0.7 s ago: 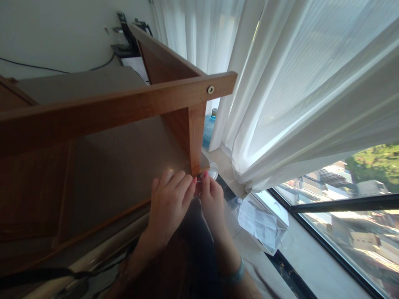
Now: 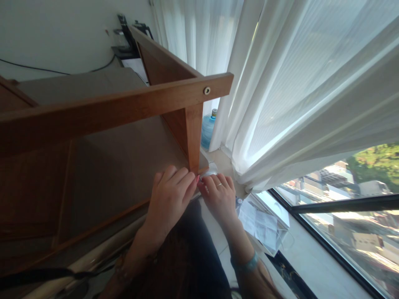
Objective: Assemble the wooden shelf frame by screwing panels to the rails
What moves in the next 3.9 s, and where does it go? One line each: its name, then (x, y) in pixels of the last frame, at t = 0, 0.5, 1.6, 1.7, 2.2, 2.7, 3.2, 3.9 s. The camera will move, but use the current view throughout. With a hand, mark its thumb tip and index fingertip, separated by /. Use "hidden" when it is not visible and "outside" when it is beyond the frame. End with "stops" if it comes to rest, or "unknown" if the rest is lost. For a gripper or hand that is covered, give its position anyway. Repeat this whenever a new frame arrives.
small metal hex key: (202, 180) (212, 171) (203, 180) (203, 180) (203, 177) (199, 183) (195, 186) (202, 189)
left hand: (195, 179)/(190, 189) (184, 172)/(181, 182) (192, 174)/(187, 182) (192, 174)/(186, 183) (191, 173)/(184, 183) (192, 179)/(185, 187) (195, 188)/(188, 189) (195, 186)/(189, 192)
right hand: (199, 182)/(204, 187) (207, 175)/(204, 189) (207, 181)/(205, 178) (205, 181)/(205, 180) (204, 182)/(201, 186) (200, 186)/(197, 199) (202, 182)/(195, 195) (200, 188)/(204, 189)

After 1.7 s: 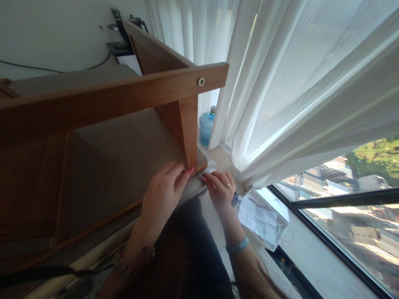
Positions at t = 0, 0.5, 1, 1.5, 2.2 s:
small metal hex key: (202, 177) (202, 174) (198, 180) (194, 184) (201, 186)
left hand: (190, 171)/(184, 181) (189, 171)/(182, 181) (190, 176)/(184, 185) (194, 185)/(186, 187) (194, 183)/(188, 190)
right hand: (204, 178)/(203, 177) (203, 180)/(200, 183) (199, 184)/(197, 197) (201, 179)/(194, 193) (198, 185)/(203, 186)

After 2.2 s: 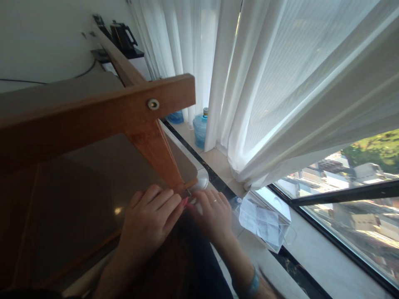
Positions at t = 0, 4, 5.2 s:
right hand: (189, 200)/(194, 200) (191, 195)/(182, 205) (191, 197)/(186, 196)

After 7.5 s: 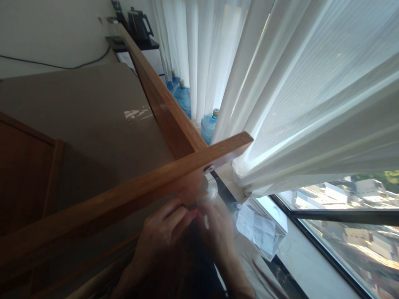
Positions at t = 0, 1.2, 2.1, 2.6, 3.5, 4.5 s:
left hand: (189, 214)/(188, 220) (189, 208)/(190, 210) (189, 207)/(189, 208) (190, 212)/(189, 215) (193, 209)/(187, 217) (190, 207)/(190, 213)
right hand: (200, 211)/(199, 212) (201, 205)/(212, 202) (200, 207)/(200, 214) (202, 202)/(197, 226) (200, 211)/(200, 213) (205, 199)/(199, 216)

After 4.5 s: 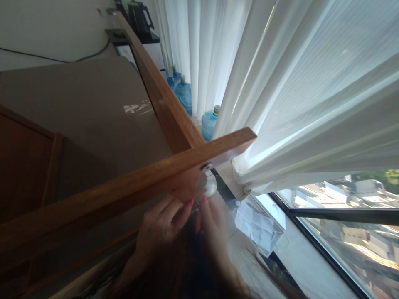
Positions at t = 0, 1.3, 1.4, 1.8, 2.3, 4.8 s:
small metal hex key: (195, 210) (190, 218) (190, 219) hidden hidden hidden
right hand: (204, 196)/(197, 213) (201, 198)/(190, 215) (203, 198)/(190, 215) (205, 197)/(197, 222) (205, 204)/(197, 220) outside

